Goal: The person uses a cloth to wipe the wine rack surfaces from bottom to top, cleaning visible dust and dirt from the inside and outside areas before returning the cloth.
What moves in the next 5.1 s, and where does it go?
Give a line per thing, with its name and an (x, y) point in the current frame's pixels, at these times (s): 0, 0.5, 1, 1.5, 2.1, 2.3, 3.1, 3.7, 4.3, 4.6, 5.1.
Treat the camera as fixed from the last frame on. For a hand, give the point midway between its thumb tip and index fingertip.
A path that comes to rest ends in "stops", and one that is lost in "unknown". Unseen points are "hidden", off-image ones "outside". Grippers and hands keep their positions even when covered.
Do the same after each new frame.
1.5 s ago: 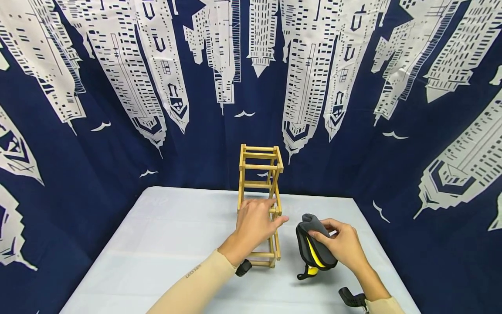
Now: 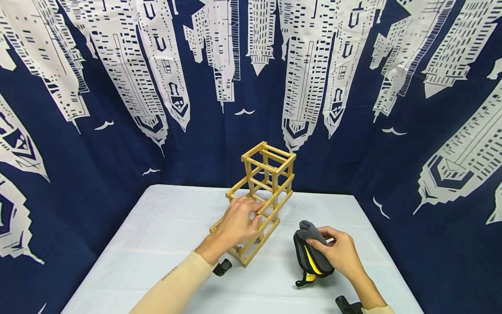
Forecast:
wooden wine rack: (259, 201) (266, 202) (275, 206) stops
gray and yellow cloth: (313, 250) (311, 252) (309, 253) (285, 261) (248, 264) (246, 268) (245, 267) (238, 264) (276, 262) (299, 261) (268, 261)
left hand: (268, 210) (260, 210) (256, 209) (252, 207) (223, 212) (224, 217) (226, 220) stops
right hand: (314, 236) (312, 237) (310, 239) (283, 253) (240, 258) (241, 258) (240, 266) (236, 259) (274, 256) (297, 254) (266, 255)

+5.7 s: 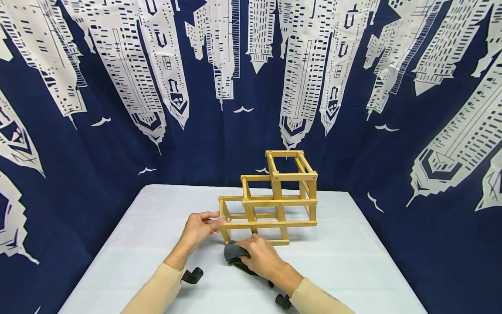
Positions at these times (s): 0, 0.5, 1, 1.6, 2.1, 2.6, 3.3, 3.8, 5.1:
gray and yellow cloth: (245, 258) (232, 247) (234, 248) (249, 252) (268, 248) (263, 249) (255, 252) (256, 252) (290, 254)
right hand: (242, 250) (233, 240) (234, 245) (248, 243) (272, 242) (266, 237) (261, 235) (260, 237) (295, 238)

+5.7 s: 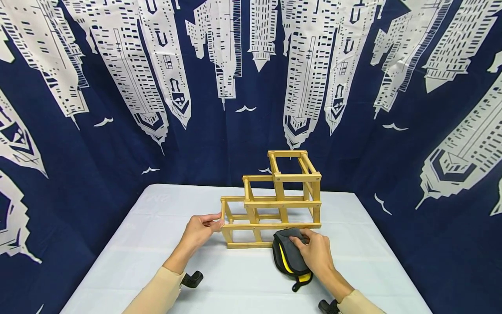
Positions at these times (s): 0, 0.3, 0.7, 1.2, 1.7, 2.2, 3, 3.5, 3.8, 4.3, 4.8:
gray and yellow cloth: (292, 253) (290, 254) (290, 255) (286, 256) (292, 253) (298, 257) (239, 240) (231, 240) (239, 239) (263, 240) (304, 239)
right hand: (300, 235) (298, 235) (297, 239) (293, 244) (298, 237) (301, 244) (240, 232) (233, 233) (245, 234) (268, 235) (311, 232)

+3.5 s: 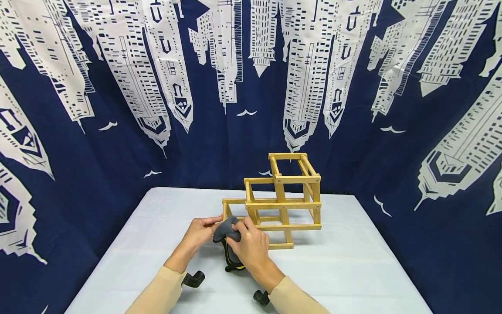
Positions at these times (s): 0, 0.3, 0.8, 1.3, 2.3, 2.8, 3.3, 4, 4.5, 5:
gray and yellow cloth: (232, 242) (241, 240) (264, 241) (304, 240) (291, 240) (258, 233) (253, 234) (254, 237) (253, 235) (263, 239)
right hand: (235, 234) (246, 235) (269, 237) (311, 233) (296, 232) (266, 219) (260, 217) (261, 223) (260, 219) (271, 224)

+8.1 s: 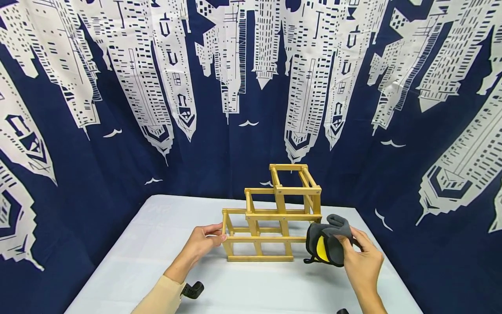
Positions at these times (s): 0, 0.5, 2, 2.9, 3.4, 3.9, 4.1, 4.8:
gray and yellow cloth: (327, 242) (314, 238) (314, 238) (306, 226) (283, 228) (255, 229) (274, 230) (309, 234)
right hand: (344, 229) (326, 220) (326, 221) (309, 215) (286, 218) (259, 219) (278, 219) (318, 218)

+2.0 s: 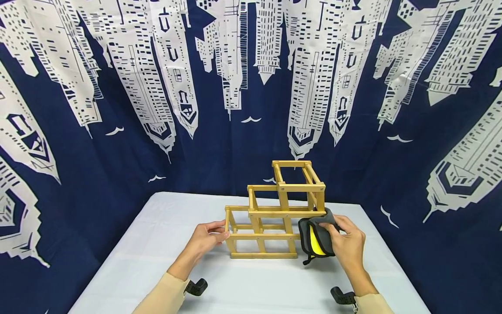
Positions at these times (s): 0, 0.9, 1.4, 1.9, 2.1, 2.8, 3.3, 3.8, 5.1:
gray and yellow cloth: (318, 235) (310, 224) (286, 227) (257, 227) (276, 228) (313, 232) (301, 228) (284, 217) (301, 223)
left hand: (234, 228) (233, 226) (234, 226) (235, 226) (234, 226) (235, 225) (260, 215) stops
right hand: (330, 219) (313, 213) (289, 217) (262, 216) (281, 217) (322, 216) (308, 208) (294, 197) (312, 205)

